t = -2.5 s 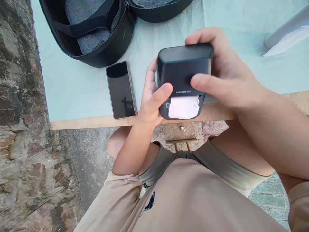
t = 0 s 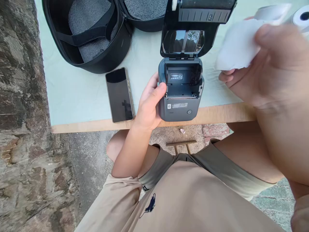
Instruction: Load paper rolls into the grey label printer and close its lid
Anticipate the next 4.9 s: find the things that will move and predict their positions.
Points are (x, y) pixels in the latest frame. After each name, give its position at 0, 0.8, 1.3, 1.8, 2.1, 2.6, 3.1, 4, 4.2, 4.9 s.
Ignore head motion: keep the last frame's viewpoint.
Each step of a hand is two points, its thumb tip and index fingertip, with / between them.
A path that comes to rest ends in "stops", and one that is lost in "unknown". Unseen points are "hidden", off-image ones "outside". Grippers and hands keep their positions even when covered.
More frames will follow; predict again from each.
grey label printer: (181, 89) (182, 88) (181, 88) (179, 89) (176, 90) (178, 90) (175, 88) (176, 88) (181, 88) (169, 89)
thin paper roll with wide black core: (251, 35) (220, 63) stops
thick paper roll with narrow core: (297, 19) (297, 19) (235, 52) (199, 71) (185, 75) (184, 81) (176, 85) (176, 87) (182, 89) (169, 114)
left hand: (164, 77)/(174, 70) (164, 77)/(175, 71) (164, 78)/(174, 70) (165, 78)/(173, 71) (166, 80)/(172, 70) (166, 77)/(174, 71) (162, 77)/(169, 70) (177, 96)/(168, 71) (183, 103)/(170, 65) (158, 85)/(168, 79)

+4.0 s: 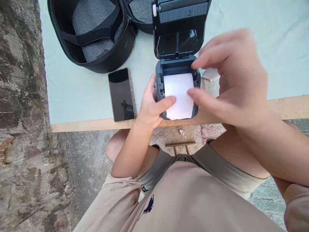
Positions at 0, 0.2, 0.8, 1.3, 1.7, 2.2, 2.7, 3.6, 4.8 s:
grey label printer: (178, 88) (183, 88) (172, 89) (175, 91) (177, 90) (178, 88) (180, 87) stops
thin paper roll with wide black core: (211, 74) (211, 74) (211, 74) (211, 74) (211, 74) (211, 74) (211, 74) (211, 74) (236, 57)
thick paper roll with narrow core: (179, 87) (184, 89) (172, 113) (175, 116) (176, 113) (176, 112) (181, 85) (288, 12) hidden
left hand: (179, 95)/(170, 72) (185, 103)/(172, 66) (161, 84)/(171, 79) (171, 89)/(172, 74) (149, 74)/(171, 73) (151, 75)/(169, 77) (160, 73)/(174, 70) stops

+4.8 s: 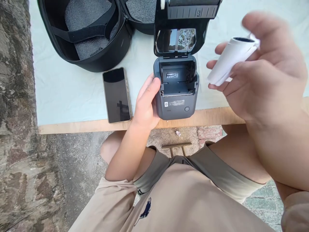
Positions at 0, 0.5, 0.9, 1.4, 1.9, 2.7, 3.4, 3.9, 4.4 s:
grey label printer: (176, 87) (176, 89) (176, 90) (176, 89) (174, 88) (175, 89) (180, 91) stops
thin paper roll with wide black core: (232, 61) (218, 71) (185, 75) (182, 80) (175, 86) (177, 88) (181, 90) (180, 115) (179, 114)
left hand: (158, 76)/(169, 72) (160, 75)/(171, 74) (161, 77)/(170, 75) (160, 77)/(170, 75) (164, 82)/(164, 68) (175, 97)/(158, 63) (181, 104)/(164, 62) (173, 88)/(166, 63) (172, 85)/(174, 77)
right hand: (223, 69)/(237, 26) (199, 87)/(207, 23) (180, 70)/(176, 65) (190, 78)/(181, 77) (180, 102)/(178, 105) (183, 98)/(188, 63) (213, 58)/outside (183, 94)/(182, 62) (181, 98)/(181, 65)

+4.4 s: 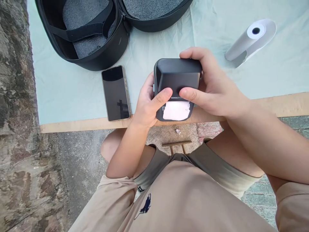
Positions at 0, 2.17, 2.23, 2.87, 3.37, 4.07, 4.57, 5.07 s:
thin paper roll with wide black core: (177, 110) hidden (235, 39) (208, 59) stops
thick paper roll with narrow core: (246, 42) (246, 42) (246, 42) (246, 42) (250, 39) (179, 65) (169, 79) (180, 81)
left hand: (169, 81)/(171, 73) (153, 70)/(165, 68) (156, 71)/(168, 68) (156, 71)/(170, 65) (157, 70)/(170, 63) (158, 70)/(171, 69) (158, 72)/(168, 68) (176, 97)/(156, 57)

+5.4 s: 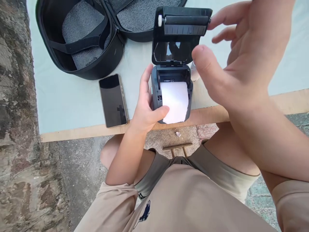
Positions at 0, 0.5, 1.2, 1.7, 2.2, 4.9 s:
thin paper roll with wide black core: (195, 71) (195, 71) (195, 71) (195, 71) (195, 71) (203, 73)
thick paper roll with narrow core: (174, 93) (172, 111) (171, 119) (170, 117) (171, 92) hidden
left hand: (175, 105)/(153, 64) (172, 104)/(151, 66) (162, 90)/(167, 80) (141, 80)/(164, 83) (155, 84)/(166, 81) (154, 85)/(163, 81)
right hand: (199, 53)/(201, 9) (185, 97)/(182, 89) (174, 106)/(170, 73) (174, 110)/(170, 75) (203, 68)/(204, 68) (184, 96)/(182, 48)

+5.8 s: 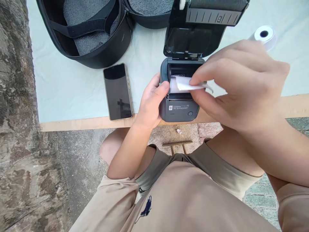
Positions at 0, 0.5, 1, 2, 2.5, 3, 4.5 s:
thin paper roll with wide black core: (186, 84) (185, 87) (188, 92) (188, 111) stops
left hand: (167, 77)/(176, 76) (181, 107)/(165, 59) (184, 112)/(157, 53) (183, 93)/(172, 62) (131, 89)/(96, 59) (119, 94)/(89, 70) (120, 108)/(92, 68)
right hand: (195, 85)/(190, 88) (191, 92)/(195, 76) unknown

